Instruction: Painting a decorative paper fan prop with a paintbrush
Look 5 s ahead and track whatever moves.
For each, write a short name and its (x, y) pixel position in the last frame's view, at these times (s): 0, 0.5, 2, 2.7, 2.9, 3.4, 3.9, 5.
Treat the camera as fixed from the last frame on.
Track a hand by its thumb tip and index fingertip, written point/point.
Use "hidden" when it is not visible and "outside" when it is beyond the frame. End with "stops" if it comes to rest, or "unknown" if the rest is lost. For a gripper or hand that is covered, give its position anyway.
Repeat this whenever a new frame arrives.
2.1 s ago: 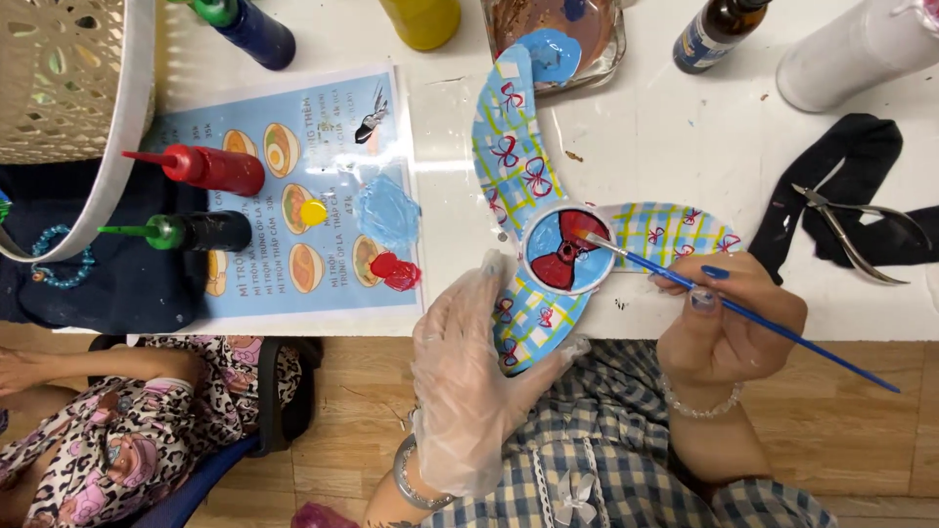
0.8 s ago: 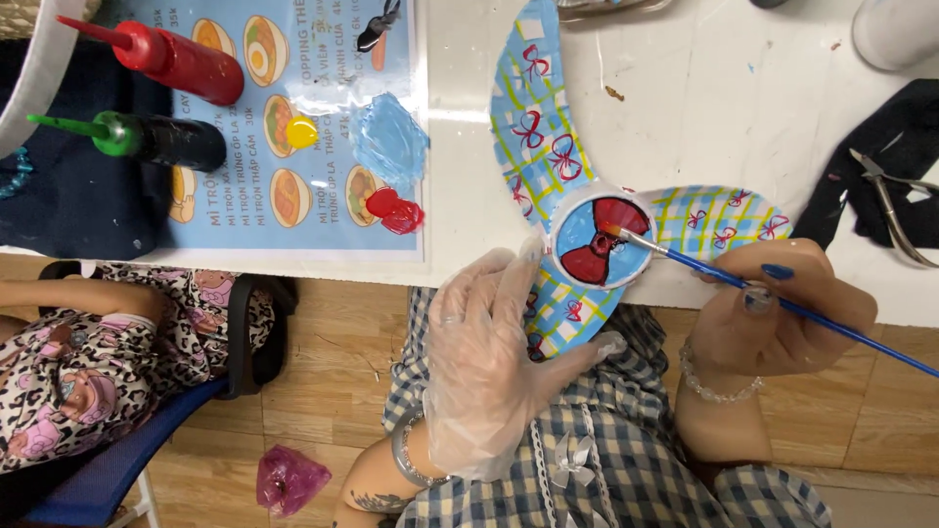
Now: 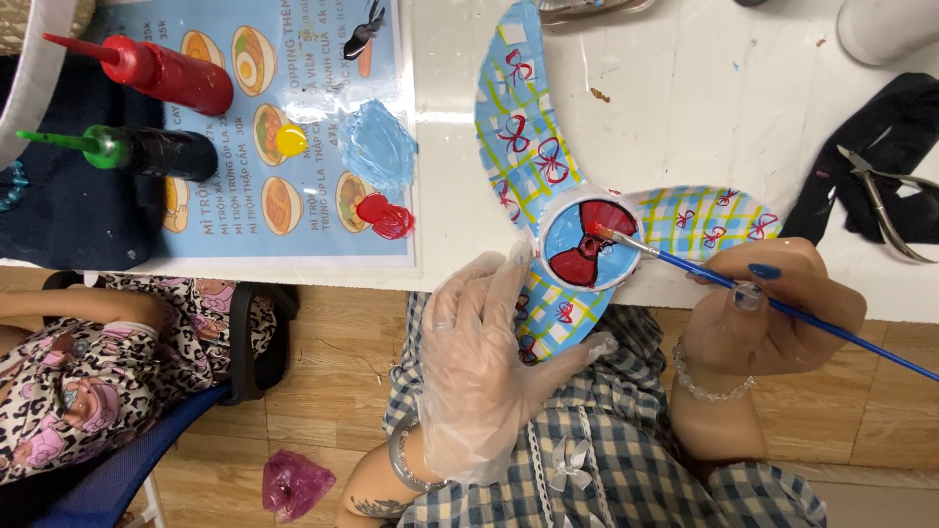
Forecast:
painted three-blade fan propeller: (590, 243) (590, 244) (590, 243) (591, 246) (590, 246) (577, 260) (579, 269) (578, 280)
blue paintbrush: (769, 301) (776, 305) (772, 298) (794, 316) (806, 318) (857, 367) (768, 393) (756, 350)
left hand: (603, 346)/(521, 249) (603, 343)/(518, 249) (601, 345)/(519, 248) (599, 346)/(523, 250) (602, 350)/(518, 250) (562, 341)/(496, 249) (576, 345)/(518, 268) (591, 361)/(524, 297)
right hand: (760, 289)/(778, 276) (780, 291)/(789, 281) (755, 279)/(770, 272) (797, 291)/(801, 293) (840, 359)/(843, 300) (898, 409)/(901, 378) (783, 401)/(795, 388) (743, 336)/(754, 323)

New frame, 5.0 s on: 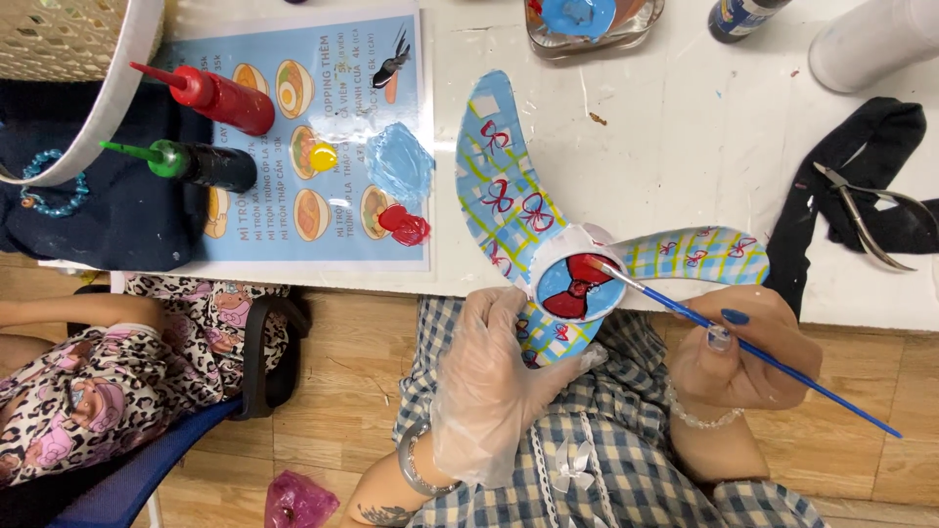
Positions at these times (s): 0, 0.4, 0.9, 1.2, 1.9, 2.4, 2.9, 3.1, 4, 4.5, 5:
blue paintbrush: (742, 345) (759, 349) (788, 367) (752, 333) (740, 322) (766, 268) (760, 265) (761, 270) (756, 282) (773, 291) (757, 298)
right hand: (730, 331)/(741, 321) (742, 334)/(756, 325) (793, 358)/(800, 356) (730, 308)/(746, 309) (716, 298)/(731, 292) (725, 253)/(735, 233) (718, 247)/(728, 228) (722, 252)/(735, 234) (720, 267)/(730, 250) (749, 273)/(763, 256) (724, 279)/(736, 265)

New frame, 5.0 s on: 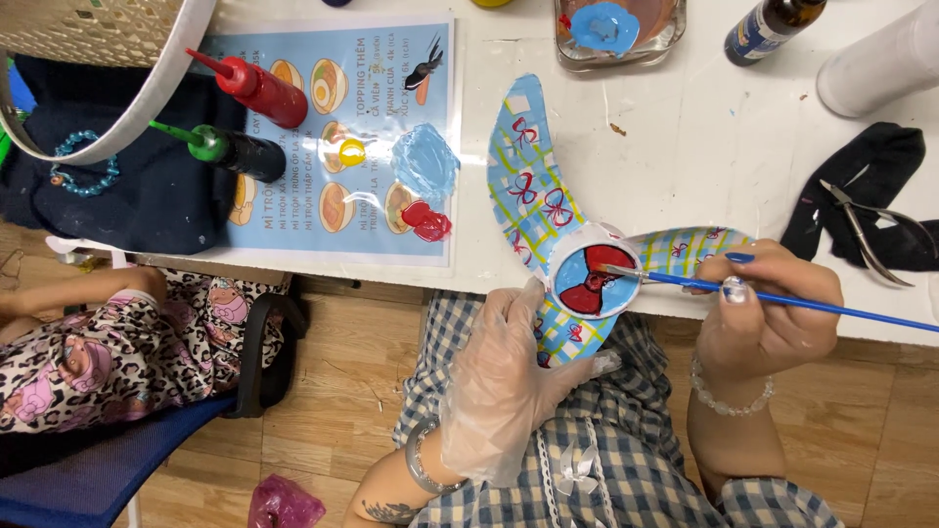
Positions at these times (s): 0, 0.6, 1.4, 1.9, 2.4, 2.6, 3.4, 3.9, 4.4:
blue paintbrush: (772, 298) (773, 295) (789, 324) (791, 308) (763, 312) (790, 318) (766, 307) (792, 314) (480, 246)
left hand: (608, 364)/(547, 285) (608, 365)/(548, 286) (607, 367)/(547, 281) (608, 366)/(546, 282) (611, 367)/(548, 284) (610, 364)/(548, 285) (610, 365)/(546, 282) (606, 367)/(539, 273) (606, 362)/(532, 273)
right hand: (740, 279)/(752, 267) (738, 276)/(751, 262) (767, 299)/(787, 297) (772, 281)/(791, 284) (741, 287)/(755, 290) (764, 300)/(784, 291) (746, 292)/(761, 283) (791, 314)/(812, 295) (444, 240)/(449, 242)

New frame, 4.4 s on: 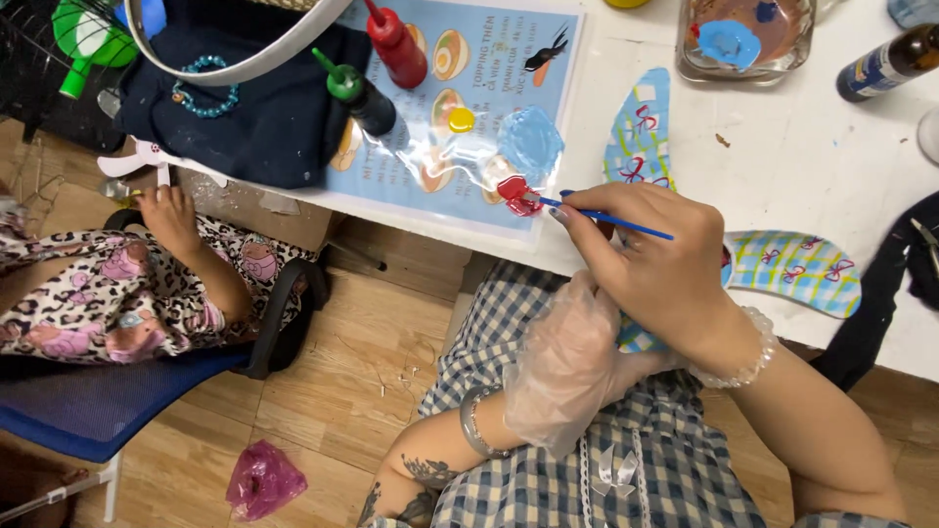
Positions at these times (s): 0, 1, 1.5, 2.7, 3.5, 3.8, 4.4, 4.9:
painted three-blade fan propeller: (690, 267) (692, 262) (690, 260) (686, 268) (686, 282) (696, 293) stops
blue paintbrush: (602, 217) (588, 223) (593, 214) (847, 225) (933, 215) (907, 232) (890, 241) (892, 236)
left hand: (685, 356)/(622, 261) (664, 352)/(612, 259) (672, 349)/(620, 265) (678, 361)/(627, 257) (617, 340)/(652, 240) (606, 314)/(672, 257) (605, 320)/(669, 245) (608, 317)/(665, 247)
right hand: (567, 206)/(571, 209) (563, 212)/(565, 219) (567, 202)/(571, 211) (804, 217)/(821, 213) (856, 245)/(837, 226) (828, 263)/(813, 249) (812, 266)/(804, 258) (814, 258)/(807, 250)

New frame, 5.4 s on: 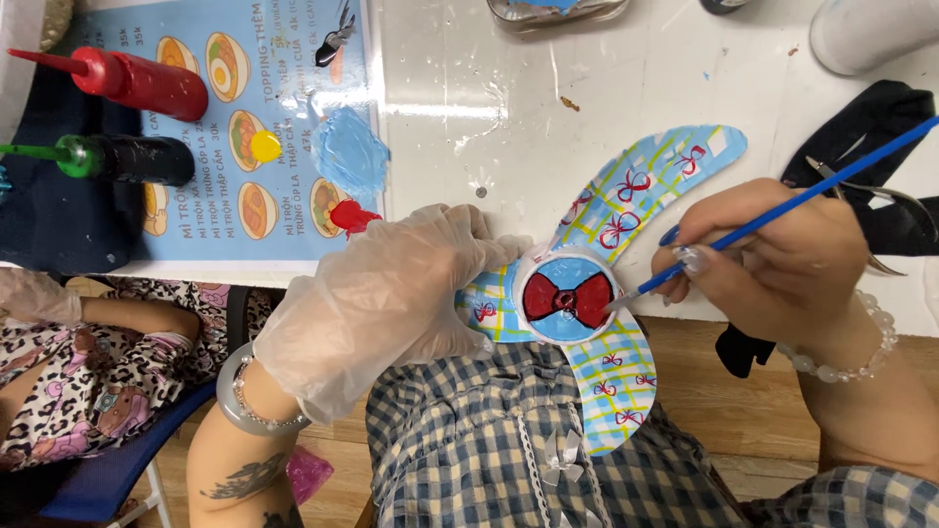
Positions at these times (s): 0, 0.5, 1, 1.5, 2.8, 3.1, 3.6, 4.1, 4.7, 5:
painted three-blade fan propeller: (566, 298) (566, 296) (566, 297) (567, 296) (547, 281) (543, 279) (529, 290) (528, 289) (524, 281) (534, 278)
blue paintbrush: (769, 216) (769, 215) (747, 203) (750, 195) (622, 184) (381, 173) (385, 134) (386, 199) (389, 269) (383, 268)
left hand: (476, 353)/(528, 247) (477, 354)/(528, 249) (479, 352)/(529, 255) (475, 351)/(530, 251) (545, 390)/(484, 274) (551, 386)/(490, 310) (541, 392)/(474, 277) (544, 389)/(477, 329) (542, 379)/(475, 332) (550, 377)/(477, 339)
right hand: (683, 244)/(675, 239) (687, 246)/(683, 237) (672, 237)/(667, 232) (678, 225)/(676, 218) (566, 187)/(570, 179) (347, 202)/(354, 209) (349, 165)/(358, 171) (339, 217)/(357, 210) (343, 262)/(361, 265) (342, 262)/(360, 264)

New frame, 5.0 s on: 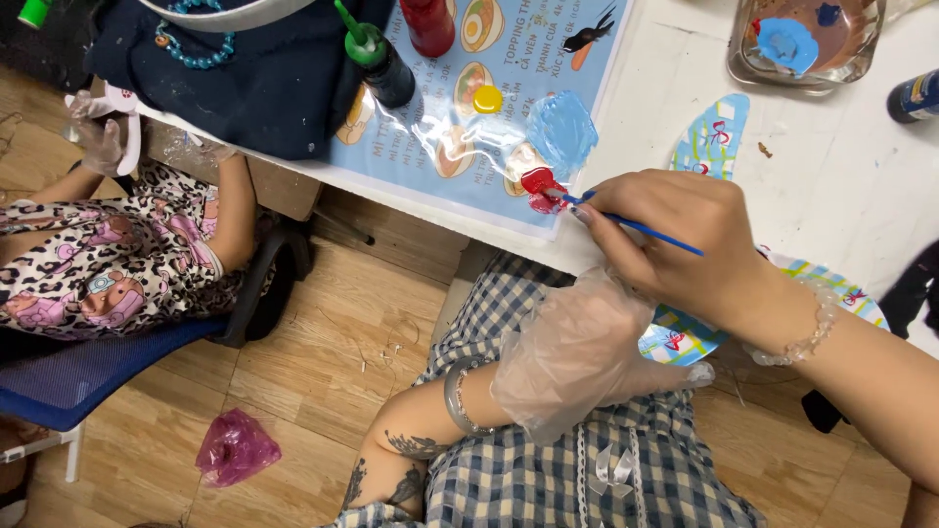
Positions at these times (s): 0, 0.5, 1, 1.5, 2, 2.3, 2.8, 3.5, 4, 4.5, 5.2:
painted three-blade fan propeller: (712, 279) (712, 277) (715, 280) (731, 318) stops
blue paintbrush: (625, 221) (631, 237) (689, 240) (903, 371) (875, 394) (855, 412) (846, 419) (847, 417) (847, 427) (842, 424) (838, 427)
left hand: (702, 370)/(626, 323) (699, 371)/(635, 285) (700, 378)/(645, 275) (656, 374)/(680, 271) (657, 374)/(680, 271) (656, 374)/(678, 274) (659, 374)/(678, 277) (663, 373)/(684, 271) (667, 372)/(680, 271) (660, 373)/(678, 275) (660, 377)/(675, 277)
right hand: (588, 206)/(596, 214) (591, 219)/(599, 229) (644, 226)/(647, 232) (902, 373)/(895, 368) (842, 385)/(837, 379) (816, 406)/(812, 392) (808, 415)/(802, 403) (807, 400)/(804, 401) (818, 413)/(808, 422) (803, 415)/(798, 405) (808, 431)/(807, 418)

